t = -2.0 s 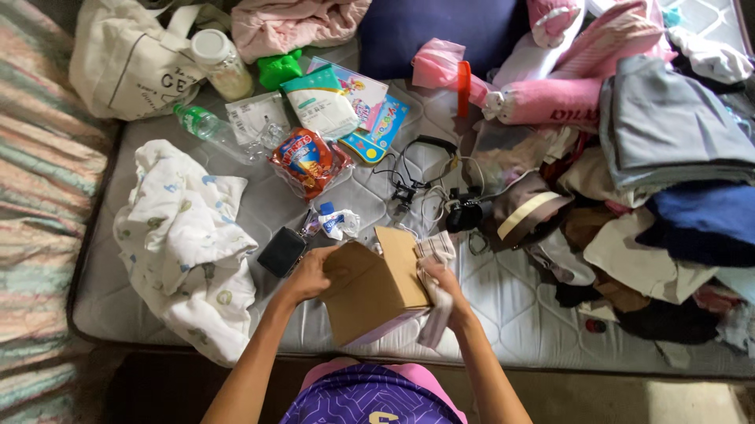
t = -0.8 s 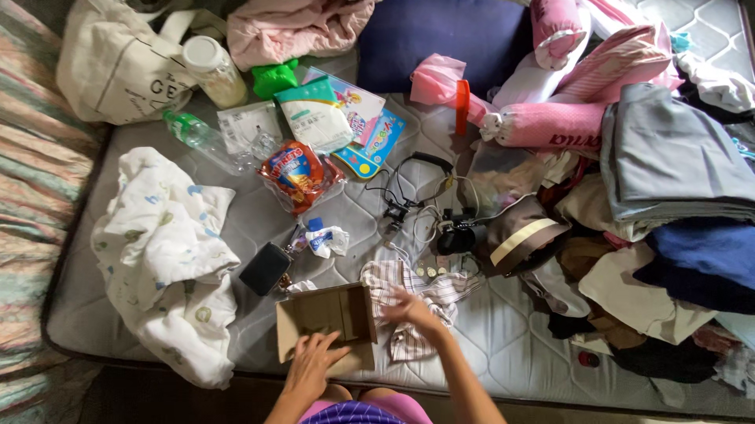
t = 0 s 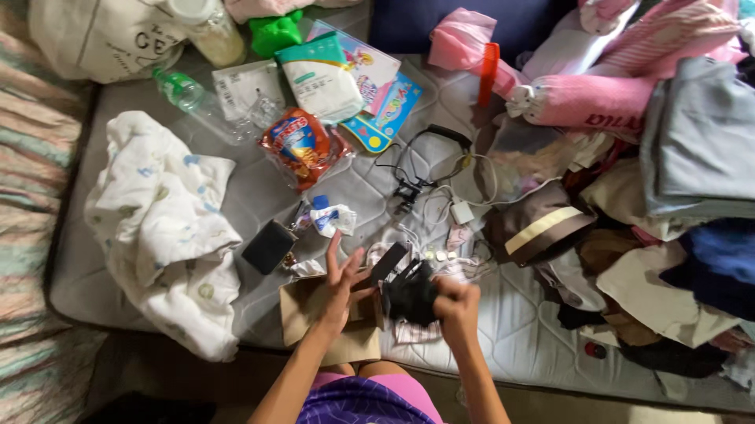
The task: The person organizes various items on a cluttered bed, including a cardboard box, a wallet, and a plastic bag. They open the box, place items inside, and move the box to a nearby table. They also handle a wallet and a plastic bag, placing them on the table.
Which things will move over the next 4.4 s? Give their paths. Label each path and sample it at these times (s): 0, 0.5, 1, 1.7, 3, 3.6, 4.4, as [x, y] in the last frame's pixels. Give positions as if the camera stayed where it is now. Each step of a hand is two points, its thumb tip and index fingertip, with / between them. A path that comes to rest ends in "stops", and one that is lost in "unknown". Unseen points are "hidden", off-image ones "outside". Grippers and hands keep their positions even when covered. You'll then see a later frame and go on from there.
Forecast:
brown cardboard box: [330, 316] [330, 316] [330, 316] [330, 316] [336, 296] [317, 315] [317, 315]
black strap harness mount: [408, 292] [326, 309] [340, 308] [348, 290] [343, 297] stops
black neck-ring phone holder: [427, 163] [427, 163] [427, 163] [427, 163] [419, 171] [375, 225] [359, 268]
left hand: [354, 266]/[341, 238] [309, 308]/[301, 308] [327, 307]/[318, 294] [334, 292]/[329, 295] [312, 258]/[318, 243] [322, 228]/[371, 210] [315, 287]/[337, 261]
right hand: [438, 303]/[439, 303] [340, 309]/[351, 282] [361, 306]/[351, 309] [357, 298]/[370, 287] [397, 197]/[400, 201] [381, 294]/[375, 256] [350, 268]/[361, 273]

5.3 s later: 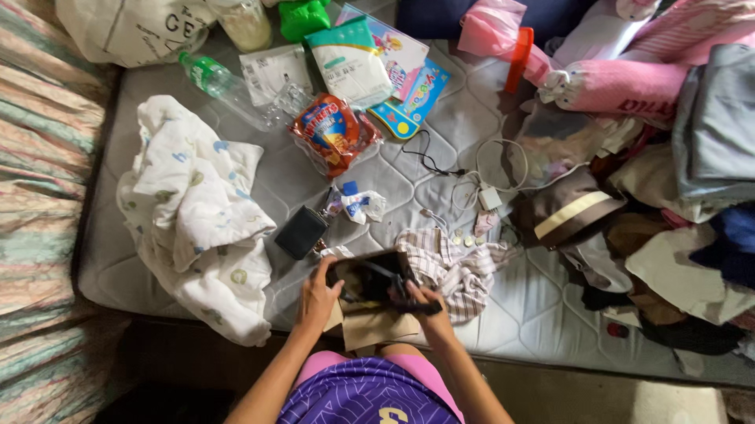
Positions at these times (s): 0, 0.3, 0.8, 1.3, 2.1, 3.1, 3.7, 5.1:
striped cloth with drawstrings: [454, 273] [454, 273] [454, 273] [454, 273] [454, 273] [454, 273] [454, 273] [478, 283]
black neck-ring phone holder: [380, 283] [377, 278] [386, 272] [396, 280] [345, 294] [335, 297] [335, 298] [327, 310]
left hand: [343, 284]/[334, 260] [352, 300]/[350, 266] [351, 283]/[359, 255] [365, 293]/[354, 261] [329, 248]/[334, 255] [324, 266]/[322, 258] [312, 255]/[319, 262] [396, 225]/[397, 221]
right hand: [412, 286]/[400, 292] [399, 272]/[410, 266] [415, 264]/[413, 252] [445, 265]/[434, 269] [373, 278]/[380, 284] [366, 303]/[372, 286] [361, 296]/[365, 287] [514, 283]/[519, 278]

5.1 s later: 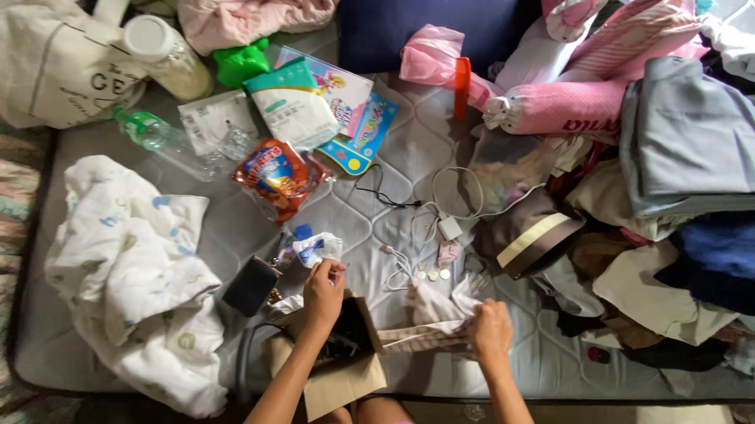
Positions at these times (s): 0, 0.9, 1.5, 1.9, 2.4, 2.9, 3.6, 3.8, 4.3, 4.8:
striped cloth with drawstrings: [442, 318] [494, 309] stops
white charger with cable: [449, 227] [396, 246] [273, 187] [255, 246] [295, 288] [314, 287] [315, 297] [312, 314] [330, 310] [317, 314]
left hand: [340, 273]/[340, 268] [415, 239]/[409, 244] [298, 186]/[301, 187] [164, 238]/[206, 240] [234, 288]/[279, 335] [292, 286]/[310, 301] [294, 297]/[301, 300] [263, 290]/[314, 323] [297, 319]/[298, 313] [308, 339]/[301, 313]
right hand: [473, 318]/[478, 312] [422, 256]/[425, 246] [341, 272]/[339, 267] [364, 259]/[356, 244] [303, 283]/[303, 271] [300, 323]/[299, 313] [296, 342]/[299, 331] [292, 318]/[290, 319] [323, 306]/[325, 299] [317, 336]/[313, 309]

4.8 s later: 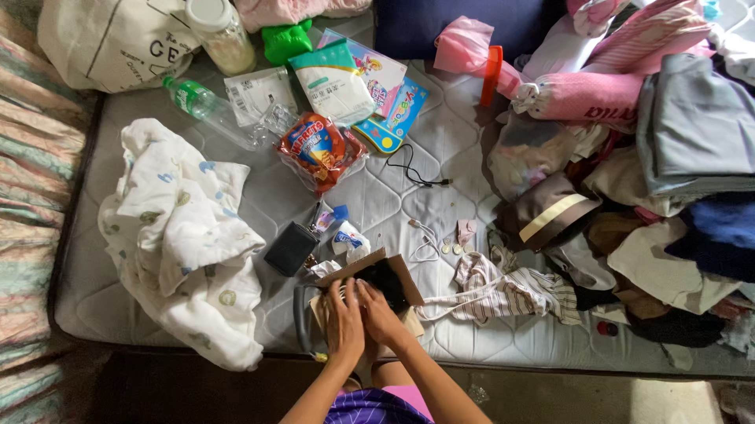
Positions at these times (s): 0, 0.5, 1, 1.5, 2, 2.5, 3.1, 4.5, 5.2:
thin black cable: [410, 170] [410, 170] [415, 197] [414, 206] [395, 255] [365, 269] [357, 263] [386, 258] [362, 257]
left hand: [352, 309]/[346, 285] [364, 267]/[358, 258] [356, 242]/[355, 237] [408, 227]/[409, 242] [398, 257]/[401, 261] [361, 253]/[366, 286] [363, 240]/[360, 258] [351, 251]/[368, 246] [366, 261]/[351, 228]
right hand: [361, 306]/[359, 281] [428, 200]/[431, 188] [412, 218]/[418, 217] [411, 234]/[406, 243] [393, 266]/[386, 243] [376, 265]/[372, 257] [359, 272]/[356, 274] [431, 231]/[439, 227] [383, 293]/[394, 270]

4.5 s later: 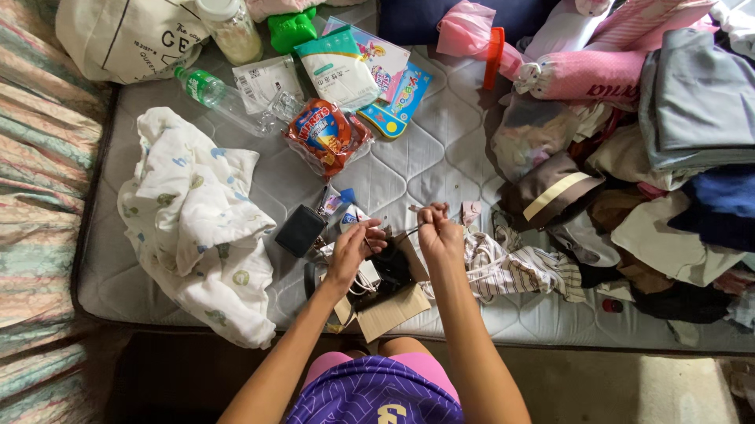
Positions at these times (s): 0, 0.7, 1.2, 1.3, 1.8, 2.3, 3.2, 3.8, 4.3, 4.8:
thin black cable: [395, 236] [372, 232] [382, 262] [375, 265] [379, 293] [380, 308] [372, 296] [376, 294] [374, 323] [374, 323]
short pale pink cable: [428, 225] [428, 225] [428, 225] [428, 225] [428, 225] [428, 225] [428, 225] [429, 215] [429, 229] [405, 240]
left hand: [361, 228]/[378, 223] [376, 237]/[362, 205] [377, 258]/[376, 253] [375, 266]/[366, 260] [370, 293]/[370, 289] [365, 313]/[370, 313] [366, 303]/[366, 300] [371, 307]/[372, 301] [382, 257]/[383, 247] [393, 221]/[397, 194]
right hand: [438, 210]/[446, 206] [392, 266]/[403, 244] [385, 285]/[373, 259] [379, 298]/[371, 261] [384, 298]/[386, 280] [393, 336]/[389, 315] [375, 290]/[376, 294] [429, 214]/[448, 202] [434, 228]/[436, 228] [408, 240]/[396, 242]

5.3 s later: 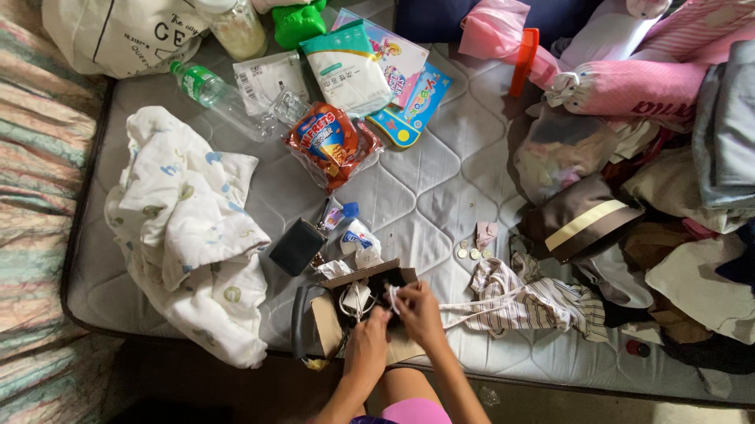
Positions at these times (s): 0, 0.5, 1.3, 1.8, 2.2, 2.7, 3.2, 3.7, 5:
brown cardboard box: [367, 311] [367, 311] [367, 311] [367, 311] [367, 311] [376, 337] [371, 314] [272, 381] outside
black neck-ring phone holder: [315, 325] [315, 325] [321, 364] [325, 388] [324, 369] [327, 351] [315, 330] stops
short pale pink cable: [393, 299] [373, 306] [354, 326] [362, 373] [346, 333] [349, 353] stops
left hand: [385, 319]/[381, 319] [367, 318]/[357, 334] [302, 331]/[302, 324] [331, 389]/[325, 384] [322, 349]/[316, 349] [325, 355]/[314, 329] [327, 340]/[316, 338] outside outside
right hand: [395, 297]/[396, 293] [389, 305]/[385, 295] [370, 340]/[364, 330] [329, 392]/[328, 372] [345, 337]/[338, 326] [399, 317]/[399, 304] [405, 312]/[412, 311] [290, 403]/[296, 398] outside

